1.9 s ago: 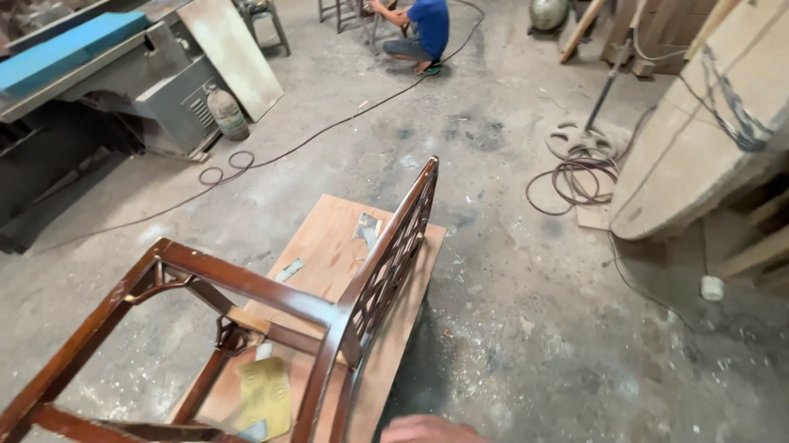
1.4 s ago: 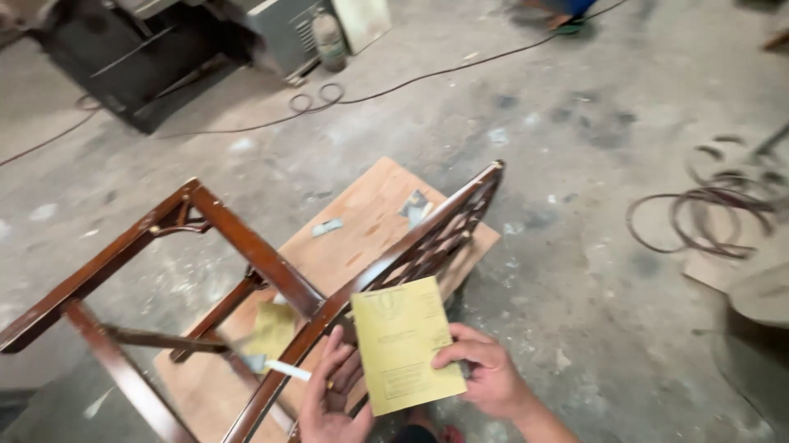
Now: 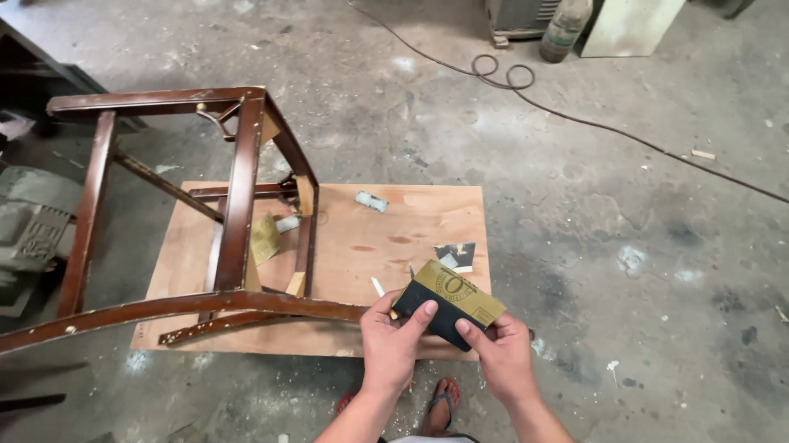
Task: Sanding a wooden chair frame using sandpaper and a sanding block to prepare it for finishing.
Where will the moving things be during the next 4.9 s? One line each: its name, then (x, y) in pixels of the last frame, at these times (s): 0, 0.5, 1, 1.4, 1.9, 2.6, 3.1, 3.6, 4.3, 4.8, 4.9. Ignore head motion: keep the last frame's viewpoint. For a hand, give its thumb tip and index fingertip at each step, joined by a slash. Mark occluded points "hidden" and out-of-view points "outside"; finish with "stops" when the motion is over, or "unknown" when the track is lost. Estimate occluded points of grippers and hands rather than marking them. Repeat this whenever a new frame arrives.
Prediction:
black sandpaper sheet with yellow backing: (449, 305) (336, 402) (284, 439) (278, 442) outside outside outside outside (362, 406) (433, 409) (430, 414)
white cigarette: (381, 293) (276, 362) (207, 403) (206, 400) (202, 404) (203, 397) (191, 394) (223, 404) (312, 404) (367, 382) (354, 377)
left hand: (432, 303)/(426, 293) (323, 395)/(321, 376) (253, 420)/(255, 409) (249, 423)/(252, 413) (245, 426)/(248, 417) (243, 420)/(245, 412) (217, 422)/outside (247, 442)/outside (337, 438)/outside (403, 420)/(393, 428) (397, 405)/(395, 398)
right hand: (459, 323)/(459, 302) (333, 391)/(340, 381) (288, 410)/(292, 400) (285, 413)/(288, 408) (277, 415)/(284, 421) (275, 413)/(281, 415) (261, 429)/(266, 423) (271, 416)/(285, 432) (358, 382)/(371, 390) (443, 381)/(440, 354) (456, 385)/(453, 367)

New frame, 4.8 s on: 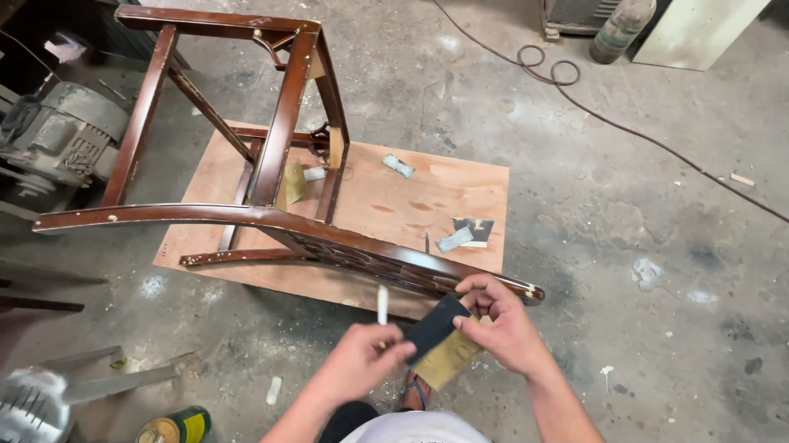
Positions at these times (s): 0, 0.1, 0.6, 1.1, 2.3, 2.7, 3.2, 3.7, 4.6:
black sandpaper sheet with yellow backing: (441, 341) (438, 345) (461, 328) (451, 317) (466, 347) (464, 356) (463, 348) (462, 350) (466, 369)
white cigarette: (382, 308) (370, 302) (390, 307) (384, 302) (401, 314) (398, 306) (392, 299) (404, 305) (419, 321)
left hand: (411, 347)/(401, 353) (407, 333)/(406, 328) (417, 367)/(429, 307) (433, 321)/(428, 306) (456, 343)/(453, 329) (453, 330)/(450, 316) (448, 339)/(440, 313) (450, 342)/(447, 329) (469, 367)/(465, 362)
right hand: (456, 317)/(457, 292) (467, 322)/(467, 304) (484, 344)/(488, 321) (469, 322)/(477, 301) (478, 345)/(474, 339) (474, 343)/(472, 350) (483, 344)/(485, 351) (484, 341)/(492, 357) (471, 375)/(476, 370)

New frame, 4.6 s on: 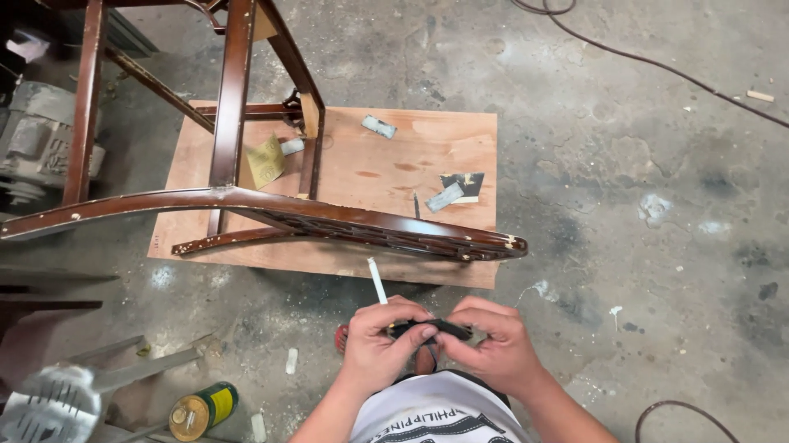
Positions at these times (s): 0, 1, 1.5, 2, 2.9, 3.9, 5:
black sandpaper sheet with yellow backing: (430, 329) (432, 328) (428, 335) (418, 336) (418, 322) (406, 339) (405, 351)
white cigarette: (378, 285) (381, 283) (378, 286) (372, 286) (365, 293) (358, 295) (350, 312)
left hand: (433, 326)/(429, 322) (429, 314)/(422, 316) (423, 311)/(420, 320) (417, 312)/(410, 322) (406, 300)/(405, 307) (402, 318)/(396, 322) (386, 329)/(386, 347)
right hand: (436, 335)/(440, 328) (445, 316)/(442, 317) (443, 309)/(462, 329) (434, 300)/(455, 325) (419, 332)/(439, 355) (420, 343)/(438, 350) (398, 347)/(399, 351)

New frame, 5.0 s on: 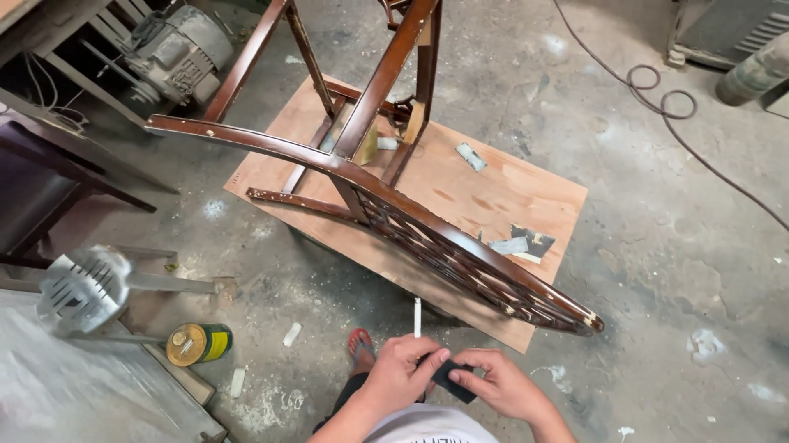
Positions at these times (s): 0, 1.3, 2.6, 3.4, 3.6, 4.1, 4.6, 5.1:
black sandpaper sheet with yellow backing: (454, 379) (630, 365) (577, 316) (582, 319) (612, 337) (573, 315) (598, 318) (583, 311)
white cigarette: (417, 320) (290, 121) hidden hidden (286, 126) (287, 126) hidden hidden
left hand: (447, 351)/(437, 367) (331, 134)/(320, 120) (323, 124)/(311, 131) stops
right hand: (448, 372)/(444, 376) (611, 377)/(620, 344) (593, 350)/(570, 320) (594, 351)/(572, 323) (632, 365)/(605, 336) (592, 346)/(574, 318) (603, 345)/(588, 318) (598, 340)/(580, 311)

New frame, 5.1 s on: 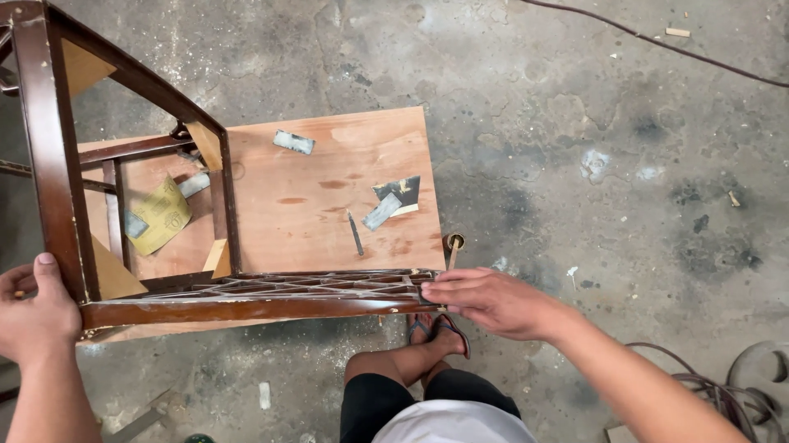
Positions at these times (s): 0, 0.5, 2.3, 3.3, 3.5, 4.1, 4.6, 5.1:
black sandpaper sheet with yellow backing: (430, 292) (453, 294) (522, 276) (463, 290) (454, 294) (456, 299) (451, 299) (472, 301)
right hand: (456, 312)/(427, 294) (468, 309)/(438, 295) (529, 288)/(513, 265) (478, 313)/(443, 306) (474, 317)/(435, 311) (477, 318)/(437, 316) (477, 315)/(437, 314) (488, 315)/(451, 314)

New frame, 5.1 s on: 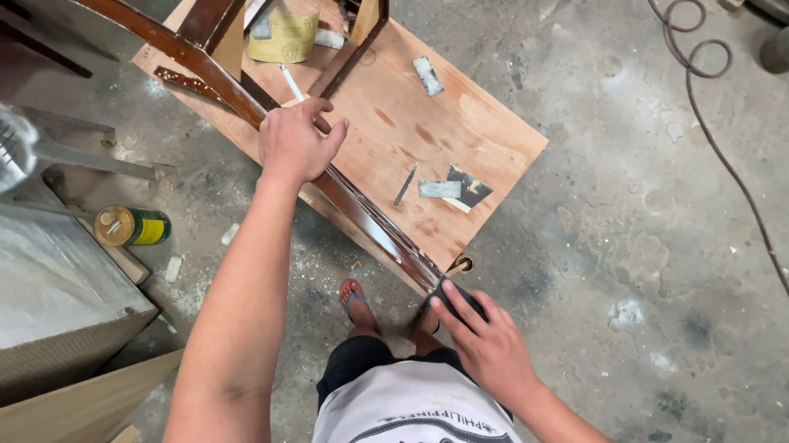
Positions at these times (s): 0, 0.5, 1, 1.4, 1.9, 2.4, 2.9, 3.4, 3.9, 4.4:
black sandpaper sheet with yellow backing: (454, 305) (440, 284) (453, 295) (446, 289) (432, 278) (500, 310) (447, 282) (446, 284) (492, 307) (444, 280)
right hand: (454, 326)/(432, 299) (443, 315)/(421, 285) (449, 326)/(430, 291) (447, 319)/(426, 287) (433, 317)/(419, 279) (498, 346)/(477, 309) (441, 322)/(429, 283) (442, 324)/(428, 286) (490, 337)/(473, 305) (452, 314)/(431, 282)

